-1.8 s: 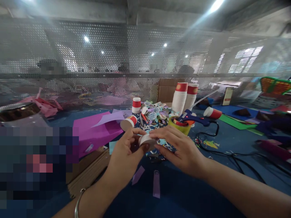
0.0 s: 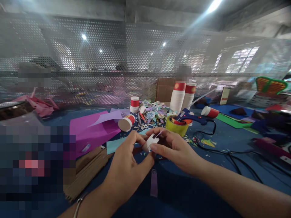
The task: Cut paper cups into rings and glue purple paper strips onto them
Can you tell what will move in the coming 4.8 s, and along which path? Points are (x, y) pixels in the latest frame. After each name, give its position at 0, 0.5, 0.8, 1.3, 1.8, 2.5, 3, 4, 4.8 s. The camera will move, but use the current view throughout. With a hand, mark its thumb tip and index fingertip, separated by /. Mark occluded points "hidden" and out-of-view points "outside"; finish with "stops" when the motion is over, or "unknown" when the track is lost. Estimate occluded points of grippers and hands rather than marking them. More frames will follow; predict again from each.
white cut paper cup base: (151, 144) (144, 141) (146, 143) (148, 147) (145, 145) (144, 140) (148, 140) (147, 147) (147, 147)
purple paper strip: (158, 135) (155, 135) (154, 136) (155, 133) (155, 134) (135, 148) (143, 145) (145, 144) (142, 143)
left hand: (154, 151)/(147, 150) (145, 145)/(139, 141) (150, 144)/(151, 139) (150, 142)/(153, 138) (146, 136)/(151, 132) (147, 151)/(146, 129) (148, 153)/(148, 130) (152, 161)/(153, 140) (151, 159)/(152, 137)
right hand: (151, 146)/(148, 136) (151, 143)/(149, 140) (150, 146)/(152, 146) (155, 138)/(156, 140) (155, 139)/(160, 143) (149, 152)/(148, 134) (149, 153)/(148, 134) (156, 156)/(157, 160) (155, 157)/(155, 160)

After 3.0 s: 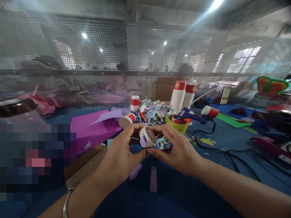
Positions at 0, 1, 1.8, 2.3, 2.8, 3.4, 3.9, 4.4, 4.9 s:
white cut paper cup base: (148, 137) (147, 144) (147, 143) (143, 139) (143, 139) (140, 136) (143, 144) (143, 144) (144, 141)
purple paper strip: (143, 142) (145, 141) (142, 140) (131, 136) (131, 137) (150, 139) (134, 138) (135, 137) (143, 145)
left hand: (148, 149)/(148, 128) (152, 158)/(153, 138) (150, 155)/(152, 135) (142, 151)/(144, 127) (144, 154)/(145, 129) (143, 138)/(144, 129) (147, 142)/(145, 133) (149, 144)/(147, 138) (151, 140)/(150, 138)
right hand: (148, 150)/(148, 132) (155, 152)/(156, 156) (154, 153)/(155, 156) (154, 138)/(156, 140) (154, 138)/(156, 141) (154, 136)/(154, 138) (151, 146)/(148, 143) (153, 146)/(150, 148) (154, 142)/(152, 144)

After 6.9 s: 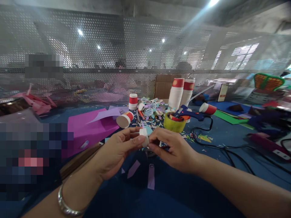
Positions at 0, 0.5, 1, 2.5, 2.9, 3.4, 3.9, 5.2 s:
purple paper strip: (147, 152) (145, 154) (145, 130) hidden (133, 139) (135, 141) (136, 140) hidden
left hand: (147, 137)/(145, 130) (148, 140)/(146, 130) (149, 145)/(150, 127) (147, 139)/(151, 131) (149, 137)/(149, 134) (151, 138)/(151, 137) (152, 139)/(152, 137) (148, 137)/(156, 132)
right hand: (151, 145)/(153, 149) (150, 149)/(151, 154) (155, 135)/(154, 134) (153, 141)/(147, 137) (152, 141)/(146, 138) (153, 143)/(150, 138) (154, 144)/(151, 139) (154, 145)/(154, 140)

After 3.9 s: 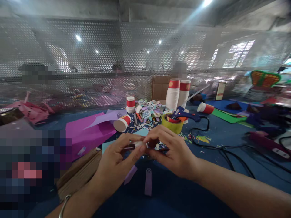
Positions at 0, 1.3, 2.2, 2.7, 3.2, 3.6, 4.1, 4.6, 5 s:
white cut paper cup base: (140, 145) (140, 147) (143, 150) (127, 141) (133, 138) (132, 138) (131, 136) (136, 140) (136, 141)
purple paper strip: (130, 148) hidden (133, 152) (139, 146) (143, 144) (143, 145) (142, 143) (125, 131) (124, 137)
left hand: (145, 146)/(146, 143) (141, 144)/(149, 138) (149, 154)/(150, 155) (136, 134)/(137, 137) (137, 135)/(137, 133) (136, 133)/(137, 132) (136, 134)/(133, 129) (139, 137)/(138, 131) (141, 141)/(142, 141)
right hand: (147, 150)/(144, 146) (148, 152)/(147, 147) (149, 151)/(148, 148) (143, 149)/(145, 150) (143, 149)/(150, 157) (144, 149)/(149, 156) (144, 147)/(149, 155) (145, 149)/(150, 156) (145, 148)/(144, 145)

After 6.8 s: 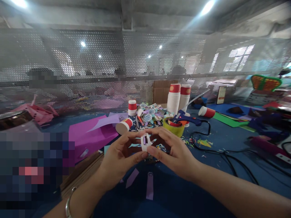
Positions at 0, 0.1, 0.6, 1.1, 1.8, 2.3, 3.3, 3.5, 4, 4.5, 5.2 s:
white cut paper cup base: (146, 143) (146, 143) (147, 143) (145, 144) (143, 145) (149, 151) (148, 152) (142, 144) (136, 137) (136, 137) (146, 150)
purple paper strip: (145, 140) (145, 140) (146, 140) (147, 142) (144, 138) (151, 139) (149, 140) (139, 131) (145, 142) (147, 144) (139, 144)
left hand: (148, 152)/(145, 135) (148, 152)/(146, 136) (148, 152)/(146, 135) (146, 150)/(147, 132) (146, 148)/(150, 136) (153, 153)/(158, 151) (150, 150)/(150, 158) (146, 142)/(148, 140) (142, 137)/(141, 132) (141, 136)/(138, 130) (153, 157)/(149, 150)
right hand: (149, 148)/(143, 135) (149, 149)/(143, 134) (149, 148)/(143, 134) (147, 147)/(144, 136) (148, 141)/(145, 132) (151, 140)/(150, 141) (151, 140)/(151, 143) (153, 135)/(151, 138) (148, 144)/(149, 152) (151, 142)/(152, 149) (152, 142)/(149, 143)

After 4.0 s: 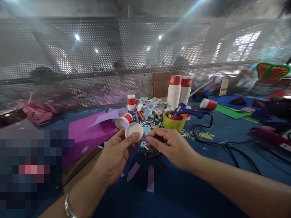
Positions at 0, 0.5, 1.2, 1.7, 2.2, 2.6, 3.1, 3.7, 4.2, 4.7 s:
white cut paper cup base: (134, 133) (134, 133) (144, 146) (147, 149) (147, 150) (148, 147) (147, 149) (142, 137) (145, 142) (145, 144)
purple paper strip: (144, 137) (145, 139) (137, 140) (141, 141) (140, 140) (143, 138) (142, 140) (138, 132) (142, 135) (143, 137)
left hand: (140, 132)/(139, 127) (139, 131)/(136, 125) (151, 152)/(148, 145) (154, 155)/(147, 150) (153, 156)/(152, 152) (153, 153)/(149, 138) (152, 157)/(146, 143) (150, 141)/(140, 132) (151, 155)/(144, 137) (151, 157)/(144, 139)
right hand: (147, 139)/(148, 147) (150, 137)/(151, 144) (150, 137)/(148, 138) (153, 140)/(152, 140) (152, 142)/(152, 143) (153, 139)/(153, 140) (154, 142)/(154, 143) (150, 146)/(150, 147) (152, 154)/(157, 155) (154, 158)/(158, 159)

